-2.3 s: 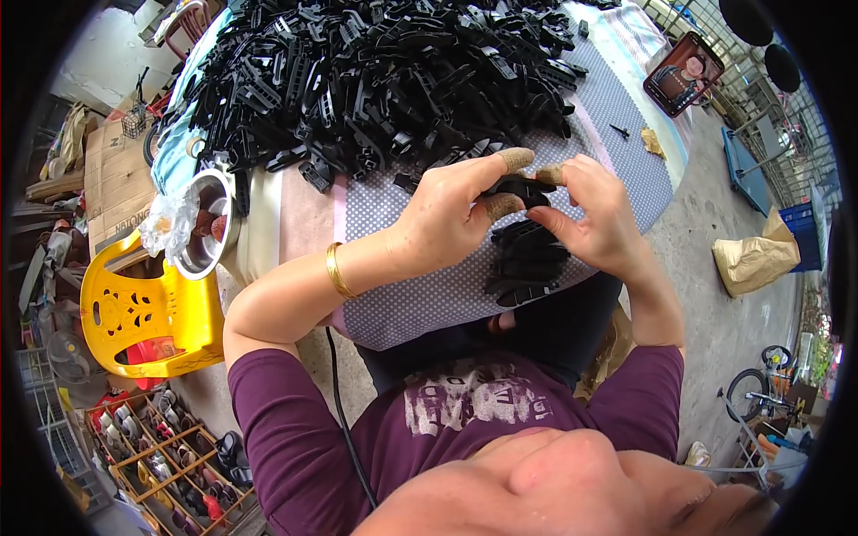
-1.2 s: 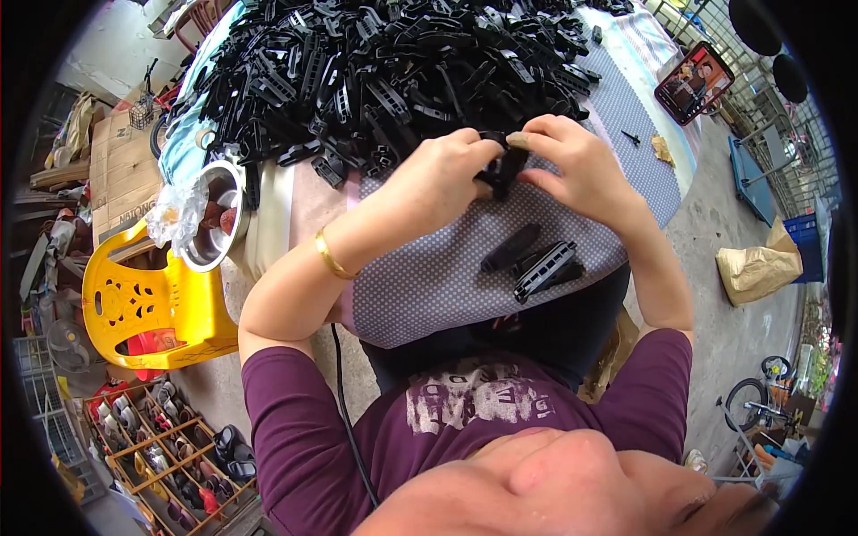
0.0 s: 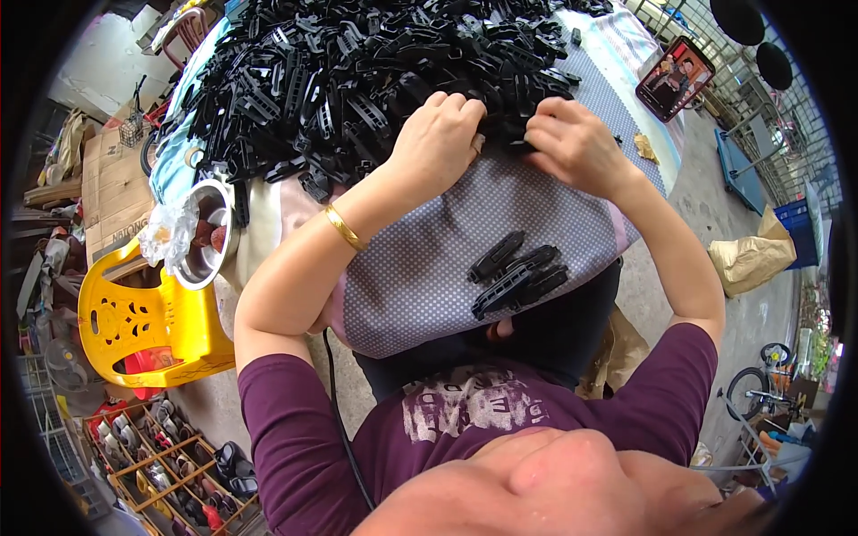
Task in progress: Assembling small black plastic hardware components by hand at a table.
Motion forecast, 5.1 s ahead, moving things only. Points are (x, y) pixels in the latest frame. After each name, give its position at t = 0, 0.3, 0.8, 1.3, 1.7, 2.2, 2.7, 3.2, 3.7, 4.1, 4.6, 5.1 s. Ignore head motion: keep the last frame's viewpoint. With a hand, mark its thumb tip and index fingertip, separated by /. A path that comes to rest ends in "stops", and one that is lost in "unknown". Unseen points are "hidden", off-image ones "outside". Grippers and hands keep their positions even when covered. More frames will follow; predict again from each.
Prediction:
black plastic clip: hidden hidden (453, 110) (451, 114) (458, 95) (459, 94) (470, 115) (495, 225) stops
black plastic clip: hidden hidden hidden hidden hidden hidden hidden hidden (473, 86) (474, 84) (468, 98) (473, 107)
left hand: (474, 138)/(472, 120) (448, 96)/(452, 69) (426, 106)/(440, 97) (441, 107)/(445, 97) (430, 93)/(440, 87) (453, 113)/(445, 75) (462, 128)/(466, 80) (491, 236)/(505, 205) (449, 100)/(455, 83) (448, 105)/(454, 80) (456, 111)/(455, 86) (466, 129)/(473, 88)
right hand: (528, 166)/(527, 148) (525, 114)/(529, 94) (481, 93)/(495, 71) (460, 138)/(464, 104) (483, 95)/(486, 79) (468, 109)/(480, 88) (477, 144)/(470, 110) (500, 172)/(491, 144) (502, 106)/(490, 83) (494, 101)/(490, 76) (480, 118)/(471, 83) (484, 129)/(475, 100)

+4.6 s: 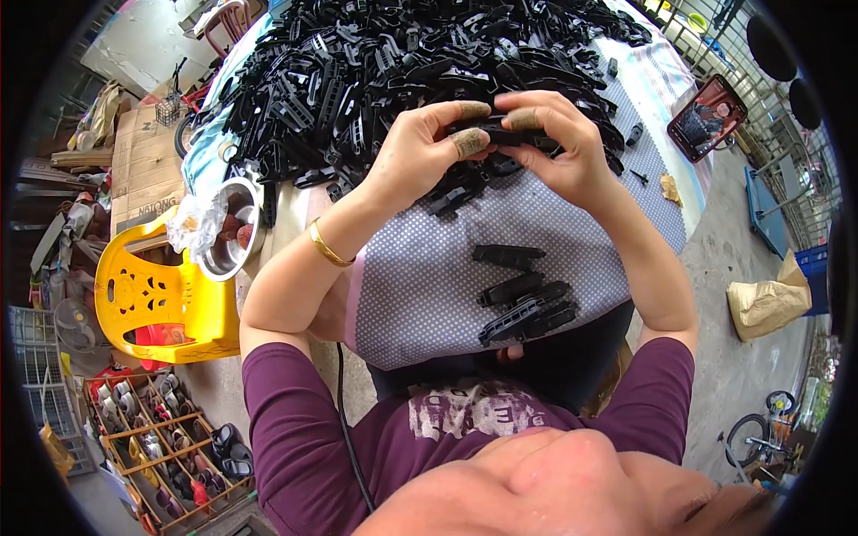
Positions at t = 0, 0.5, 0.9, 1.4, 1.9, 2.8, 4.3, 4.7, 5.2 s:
black plastic clip: (496, 131) (500, 142) (508, 219) stops
black plastic clip: hidden hidden hidden (490, 188) (484, 145) (494, 149) (564, 265) stops
left hand: (485, 140)/(487, 114) (493, 160)/(504, 119) (489, 214)/(485, 187) (472, 198)/(478, 158) (459, 117)/(489, 134) (492, 161)/(499, 120) (473, 124)/(492, 148) (482, 156)/(490, 125) (488, 168)/(497, 133)
right hand: (508, 149)/(502, 113) (510, 162)/(505, 130) (520, 171)/(512, 155) (517, 148)/(507, 120) (513, 137)/(498, 105) (501, 175)/(497, 135) (509, 163)/(503, 155) (507, 167)/(500, 136) (514, 173)/(511, 141)

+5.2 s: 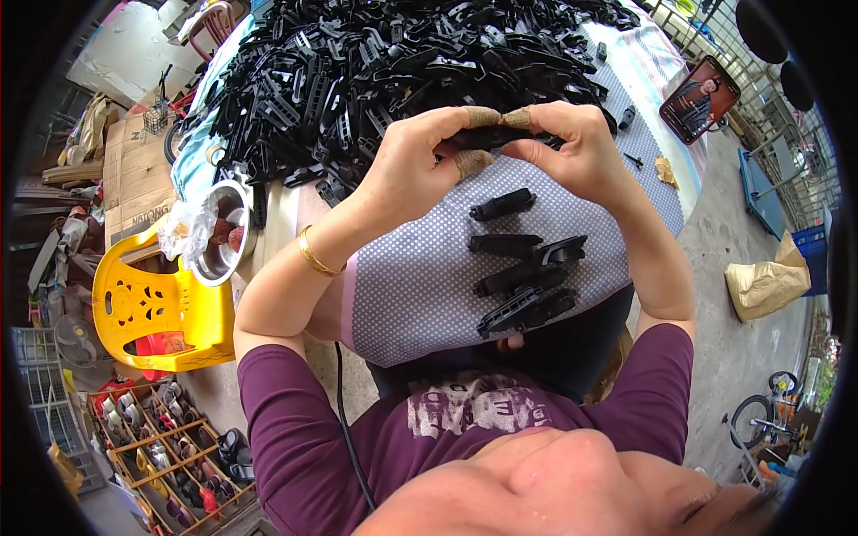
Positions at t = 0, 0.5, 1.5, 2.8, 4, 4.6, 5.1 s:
black plastic clip: (485, 137) (530, 245) stops
black plastic clip: hidden hidden (479, 129) (494, 127) (539, 235) stops
black plastic clip: hidden hidden hidden hidden (522, 116) (488, 125) (485, 131)
left hand: (480, 157)/(489, 120) (479, 168)/(481, 139) (476, 142)/(473, 115) (478, 143)/(484, 103) (391, 141)/(410, 117) (469, 133)/(472, 113) (477, 148)/(476, 111)
right hand: (508, 160)/(503, 128) (494, 176)/(489, 155) (495, 131)/(490, 98) (494, 151)/(494, 100) (530, 134)/(511, 107) (491, 144)/(502, 116) (491, 160)/(489, 119)

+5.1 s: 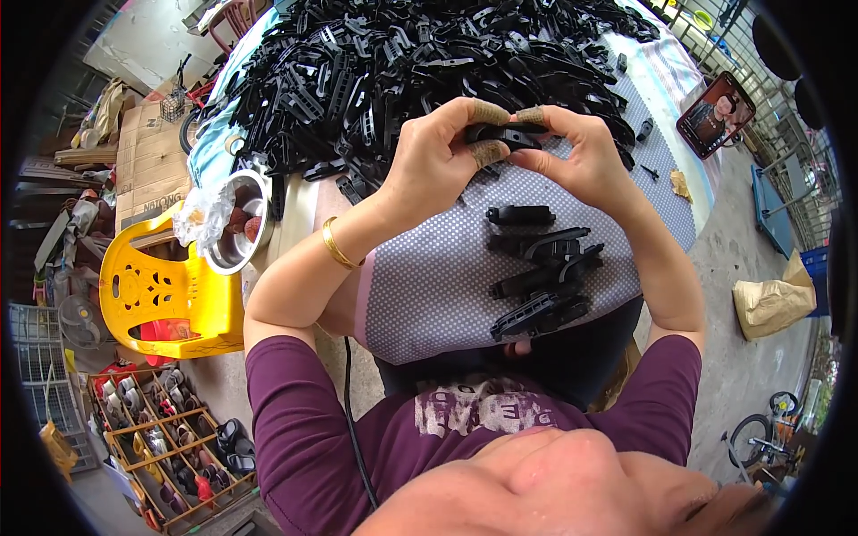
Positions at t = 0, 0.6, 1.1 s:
black plastic clip: (507, 135) (501, 218) (501, 206)
left hand: (498, 152)/(498, 115) (461, 162)/(466, 143) (471, 156)/(472, 133)
right hand: (511, 164)/(510, 123) (523, 224)/(529, 205) (510, 136)/(508, 115)

